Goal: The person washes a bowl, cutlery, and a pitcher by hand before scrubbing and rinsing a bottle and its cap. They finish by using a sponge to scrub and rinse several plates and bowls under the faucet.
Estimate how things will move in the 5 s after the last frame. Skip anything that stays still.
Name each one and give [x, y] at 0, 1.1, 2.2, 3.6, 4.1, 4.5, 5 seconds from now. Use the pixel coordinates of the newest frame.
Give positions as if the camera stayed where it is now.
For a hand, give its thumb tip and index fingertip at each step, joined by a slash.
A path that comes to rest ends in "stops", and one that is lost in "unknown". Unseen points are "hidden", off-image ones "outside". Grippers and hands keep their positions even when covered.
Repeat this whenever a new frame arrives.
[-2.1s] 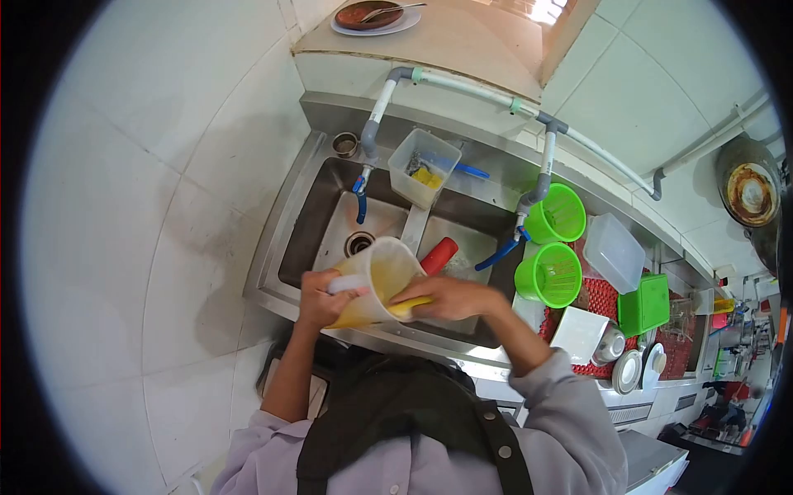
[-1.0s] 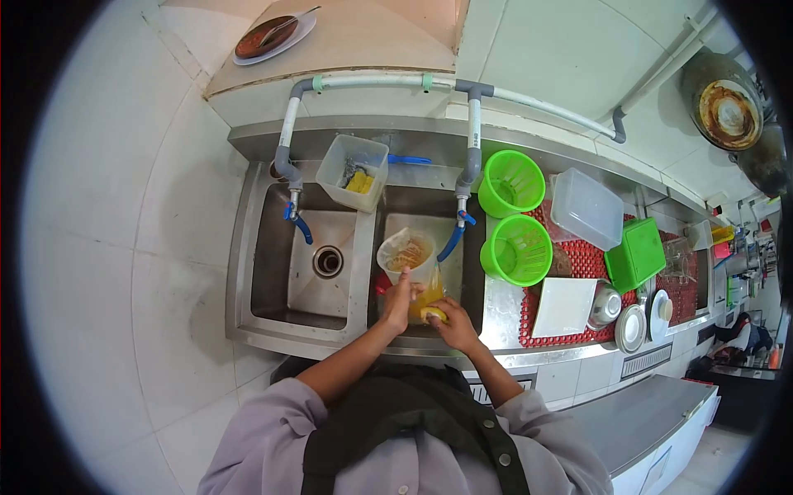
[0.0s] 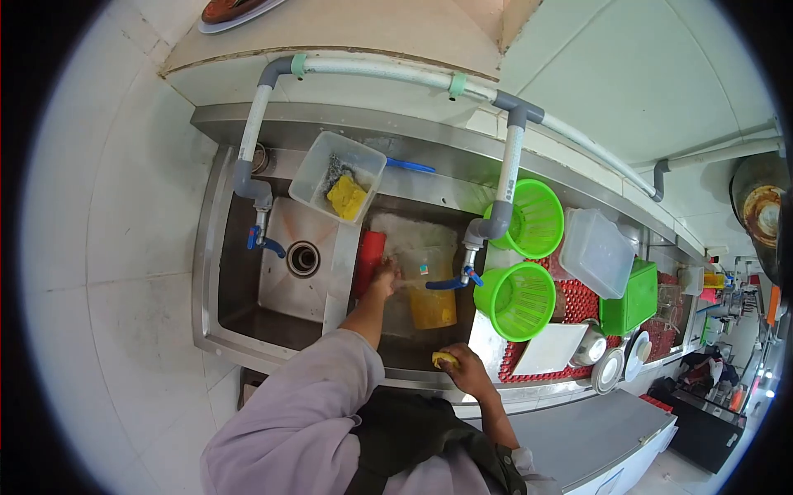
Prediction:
translucent yellow plastic pitcher: [425, 277] [385, 307] [244, 312] [272, 259] [294, 287] [270, 241] [265, 293]
yellow sponge: [445, 360] [439, 366] [345, 173] [335, 183] stops
left hand: [389, 256]/[396, 263] [377, 305]/[383, 319] [275, 332]/[261, 323] [265, 269]/[262, 272] [256, 255]/[251, 263] [270, 272]/[269, 277] [240, 256]/[246, 266]
right hand: [442, 362]/[445, 352] [434, 377]/[436, 364] [348, 210]/[346, 194] [284, 242]/[286, 245] [289, 271]/[291, 272] [299, 245]/[297, 240] [264, 275]/[281, 254]

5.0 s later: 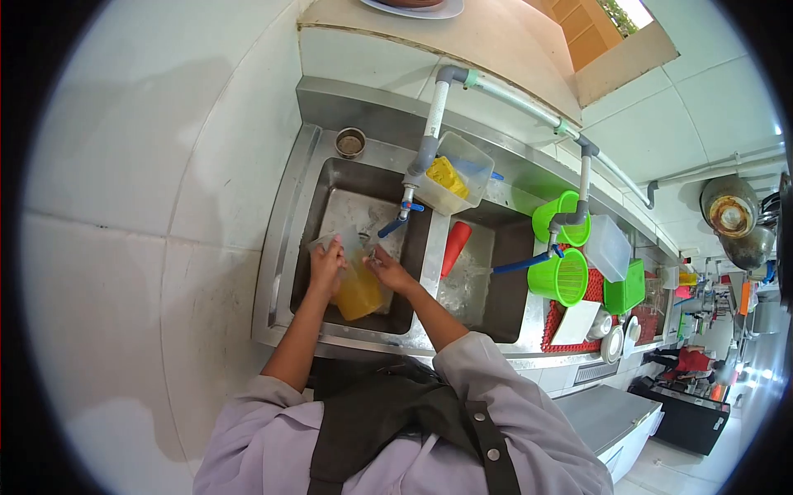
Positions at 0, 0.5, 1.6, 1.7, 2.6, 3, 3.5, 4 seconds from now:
translucent yellow plastic pitcher: [348, 277] [357, 313] [516, 310] [546, 325] [562, 339] stops
red squeeze bottle: [455, 245] [455, 245] [455, 245] [455, 245] [463, 235] [471, 285] [376, 299] [360, 281]
red bottle cap: [445, 272] [445, 272] [445, 272] [445, 272] [461, 295] [469, 306] [378, 315] [366, 281]
left hand: [334, 236]/[336, 248] [309, 264]/[313, 269] [525, 344]/[512, 344] [553, 355]/[538, 351] [459, 253]/[448, 227] [479, 281]/[459, 272] [364, 287]/[382, 291] [342, 265]/[359, 267]
right hand: [365, 256]/[374, 238] [392, 292]/[382, 291] [542, 332]/[524, 313] [564, 354]/[554, 328] [621, 366]/[622, 356] [535, 317]/[552, 295] [555, 251]/[558, 254] [483, 271]/[482, 252]

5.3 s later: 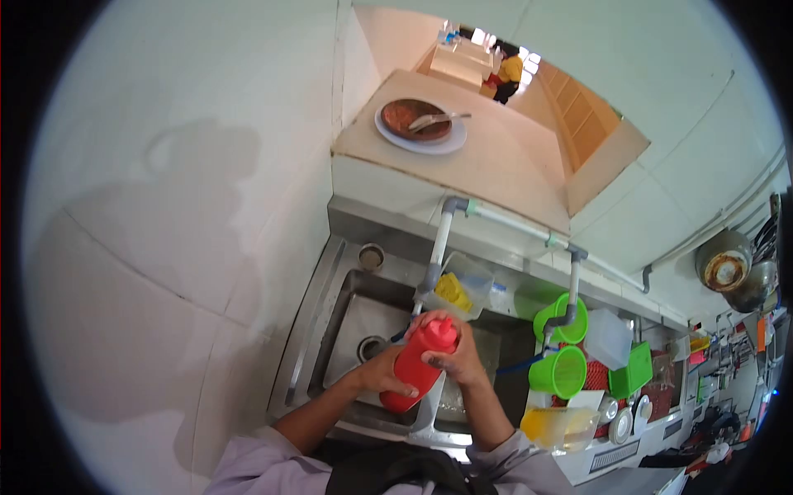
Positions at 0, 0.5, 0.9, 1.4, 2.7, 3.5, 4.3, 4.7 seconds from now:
red squeeze bottle: [416, 368] [406, 376] [382, 410] [400, 386] [383, 344] [370, 373] [363, 368] [362, 366]
red bottle cap: [441, 330] [434, 358] [413, 384] [423, 374] [434, 386] [406, 382] stops
left hand: [417, 391]/[426, 367] [395, 398]/[395, 367] [370, 426]/[398, 408] [383, 409]/[394, 378] [388, 359]/[386, 339] [368, 358]/[375, 369] [366, 354]/[375, 366] [368, 351]/[376, 365]
right hand: [419, 356]/[423, 325] [427, 357]/[438, 351] [417, 400]/[411, 397] [425, 384]/[423, 370] [419, 394]/[428, 377] [409, 371]/[402, 372] [408, 375]/[403, 374] [409, 378]/[404, 375]

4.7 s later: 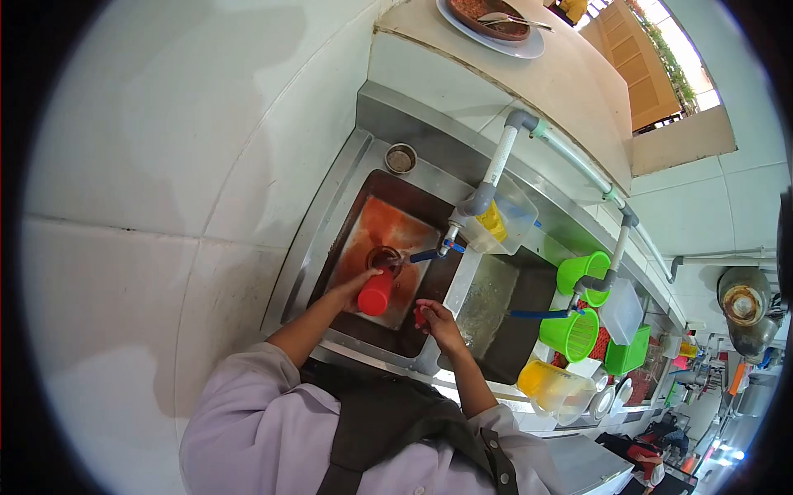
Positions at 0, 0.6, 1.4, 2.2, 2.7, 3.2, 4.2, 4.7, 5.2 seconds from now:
red squeeze bottle: [375, 292] [395, 264] [398, 265] [386, 301] [384, 305] [385, 308] [395, 266] [376, 264] [397, 267]
red bottle cap: [421, 316] [421, 319] [422, 315] [423, 314] [420, 317] [419, 305] [417, 281] [403, 261] [409, 299]
left hand: [382, 270]/[387, 285] [397, 275]/[391, 250] [400, 271]/[396, 255] [392, 274]/[391, 283] [385, 273]/[389, 287] [386, 275]/[392, 288] [398, 281]/[397, 252] [381, 277]/[376, 252] [403, 278]/[399, 251]

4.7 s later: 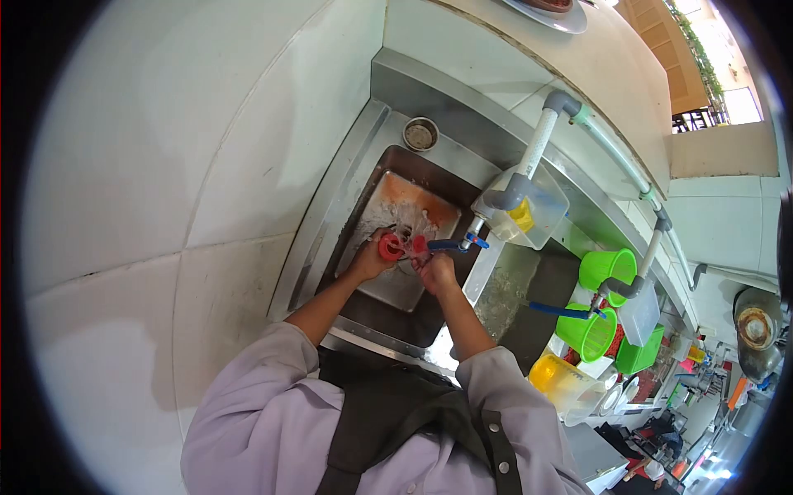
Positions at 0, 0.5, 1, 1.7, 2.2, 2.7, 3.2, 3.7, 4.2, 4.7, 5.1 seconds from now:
red squeeze bottle: [390, 247] [413, 252] [418, 248] [394, 281] [377, 279] [389, 277] [381, 257] [422, 243] [423, 247] [423, 246] [418, 254]
red bottle cap: [420, 245] [425, 287] [427, 298] [435, 298] [432, 297] [432, 297] [431, 296] [436, 297] [531, 235] [529, 260] [512, 285]
left hand: [396, 261]/[391, 234] [419, 264]/[416, 235] [422, 262]/[423, 235] [405, 252]/[410, 270] [384, 247]/[399, 265] [384, 239]/[392, 252] [389, 272]/[386, 239] [429, 257]/[428, 232] [429, 262]/[430, 235] [425, 266]/[430, 235] [422, 266]/[422, 237]
right hand: [430, 242]/[423, 240] [433, 277]/[425, 277] [432, 292]/[425, 293] [440, 290]/[433, 291] [437, 289]/[431, 289] [437, 290]/[431, 289] [435, 289]/[429, 289] [443, 292]/[436, 292] [532, 238]/[530, 233] [537, 262]/[532, 254] [519, 288]/[514, 282]

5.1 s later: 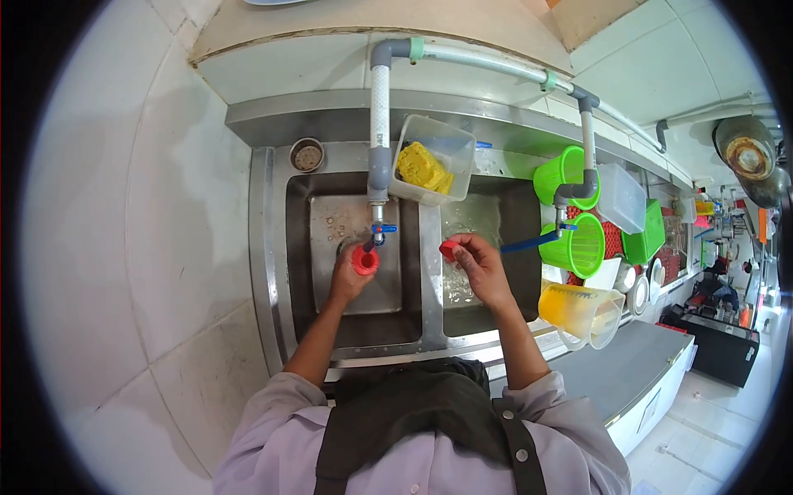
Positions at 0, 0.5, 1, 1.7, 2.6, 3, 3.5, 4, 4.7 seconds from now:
red squeeze bottle: [364, 260] [361, 291] [339, 293] [345, 286] [324, 310] [312, 309] [365, 261] [358, 250] [361, 247]
red bottle cap: [449, 250] [432, 262] [426, 262] [420, 272] [384, 274] [369, 251] [401, 270] [410, 283] [428, 301]
left hand: [373, 269]/[359, 244] [369, 260]/[363, 263] [333, 254]/[354, 268] [327, 266]/[342, 265] [349, 317]/[315, 287] [336, 310]/[298, 287] [376, 277]/[361, 248] [373, 264]/[358, 240] [376, 263]/[363, 235]
right hand: [456, 249]/[451, 245] [438, 263]/[433, 258] [432, 262]/[428, 258] [424, 267]/[419, 265] [394, 260]/[382, 267] [372, 243]/[365, 243] [406, 262]/[398, 259] [414, 280]/[405, 277] [430, 291]/[420, 293]

